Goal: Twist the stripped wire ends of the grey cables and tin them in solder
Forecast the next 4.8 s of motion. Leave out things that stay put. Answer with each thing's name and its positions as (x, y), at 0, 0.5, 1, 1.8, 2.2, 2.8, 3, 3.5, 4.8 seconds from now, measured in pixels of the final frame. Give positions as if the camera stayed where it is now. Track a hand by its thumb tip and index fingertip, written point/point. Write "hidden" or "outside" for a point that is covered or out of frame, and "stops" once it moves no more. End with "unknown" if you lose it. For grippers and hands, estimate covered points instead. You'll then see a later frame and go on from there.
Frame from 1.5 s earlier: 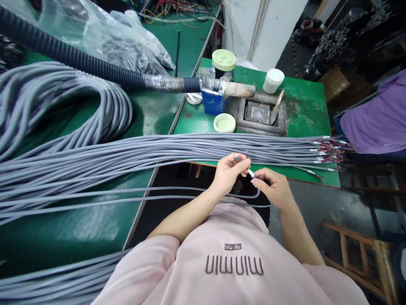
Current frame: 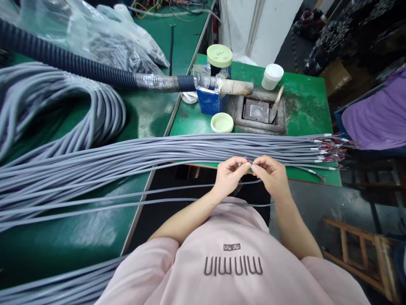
grey cable with stripped wire ends: (252, 170) (257, 170) (297, 153) (275, 122) (273, 120) (273, 122) (274, 122) (273, 122) (304, 173)
left hand: (252, 164)/(248, 165) (254, 165)/(253, 166) (251, 160)/(254, 156) (244, 159)/(248, 156) stops
right hand: (253, 166)/(254, 170) (257, 161)/(257, 165) (281, 125)/(283, 130) (263, 109)/(265, 111) (261, 110)/(265, 111) (262, 110)/(265, 112) (262, 110)/(265, 112) (263, 109)/(264, 110) (297, 148)/(301, 151)

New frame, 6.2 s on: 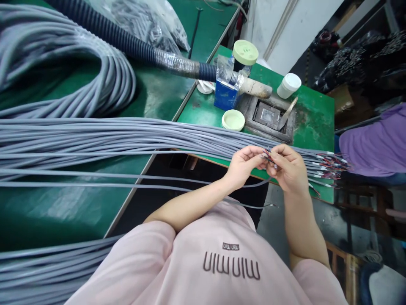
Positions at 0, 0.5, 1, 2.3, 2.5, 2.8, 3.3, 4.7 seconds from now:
grey cable with stripped wire ends: (270, 177) (267, 177) (264, 176) (258, 214) stops
grey cable with stripped wire ends: hidden hidden hidden (299, 181) (299, 188) (340, 198) (269, 193) (263, 183)
left hand: (267, 155)/(266, 154) (265, 154)/(262, 156) (265, 153)/(261, 156) (270, 183)/(273, 177) (275, 186)/(272, 183) (283, 195)/(286, 179) (277, 190)/(276, 187) (260, 167)/(257, 163)
right hand: (270, 153)/(272, 156) (267, 154)/(269, 156) (261, 167)/(267, 155) (273, 200)/(267, 193) (293, 188)/(285, 182) (326, 198)/(315, 187) (266, 199)/(260, 201) (260, 189)/(256, 186)

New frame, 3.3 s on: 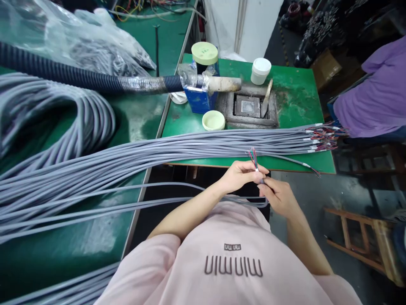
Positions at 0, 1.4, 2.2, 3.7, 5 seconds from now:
grey cable with stripped wire ends: (261, 180) (253, 172) stops
left hand: (264, 175)/(266, 173) (243, 158)/(241, 155) (248, 157)/(243, 154) (243, 152)/(240, 155) (243, 151)/(237, 155)
right hand: (260, 186)/(256, 190) (253, 179)/(250, 177) (251, 175)/(249, 172) stops

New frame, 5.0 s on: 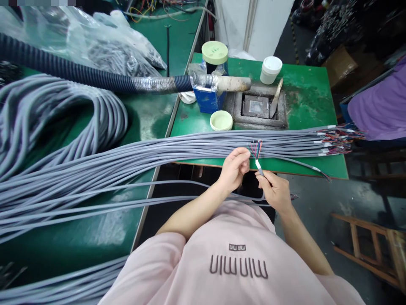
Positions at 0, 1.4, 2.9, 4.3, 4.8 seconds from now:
grey cable with stripped wire ends: (261, 172) (255, 169) (254, 165) (261, 133) (274, 125)
left hand: (251, 153)/(245, 157) (247, 152)/(243, 151) (252, 155)/(250, 154) (235, 153)/(236, 153) (233, 154)/(235, 153)
right hand: (259, 178)/(254, 175) (253, 174)/(251, 174) (253, 164)/(249, 168) (227, 115)/(230, 119) (243, 103)/(246, 107)

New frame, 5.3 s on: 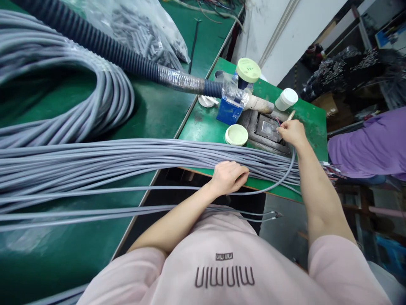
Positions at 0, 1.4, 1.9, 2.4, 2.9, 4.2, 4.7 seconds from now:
grey cable with stripped wire ends: (294, 156) (279, 198) (275, 202) (271, 213) (258, 210) (258, 185) (304, 136)
left hand: (246, 173)/(247, 174) (273, 184)/(274, 178) (272, 189)/(274, 182) (278, 208)/(275, 209) (266, 203)/(263, 204) (256, 172)/(258, 171) (278, 246)/(287, 227)
right hand: (279, 129)/(279, 131) (273, 180)/(270, 183) (270, 190)/(272, 171) (283, 196)/(274, 190) (274, 169)/(270, 176) (260, 193)/(255, 190) (284, 127)/(275, 124)

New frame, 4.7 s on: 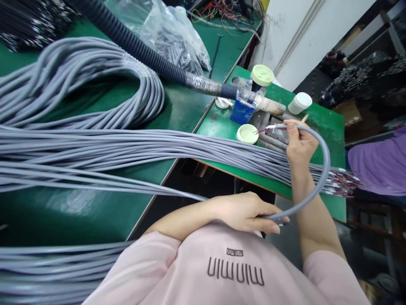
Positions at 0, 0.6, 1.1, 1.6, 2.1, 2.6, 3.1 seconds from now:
grey cable with stripped wire ends: (311, 131) (287, 134) (315, 125) (324, 129) (322, 129) (275, 186) (281, 198)
left hand: (280, 234)/(291, 220) (272, 222)/(282, 214) (271, 220)/(284, 207) (268, 199)/(277, 173) (269, 196)/(277, 174) (274, 180)/(276, 181) (282, 197)/(284, 197)
right hand: (293, 124)/(285, 122) (265, 126)/(263, 125) (301, 122)/(297, 121) (309, 120)/(305, 122) (307, 122)/(303, 123) (279, 196)/(277, 191) (276, 204)/(273, 200)

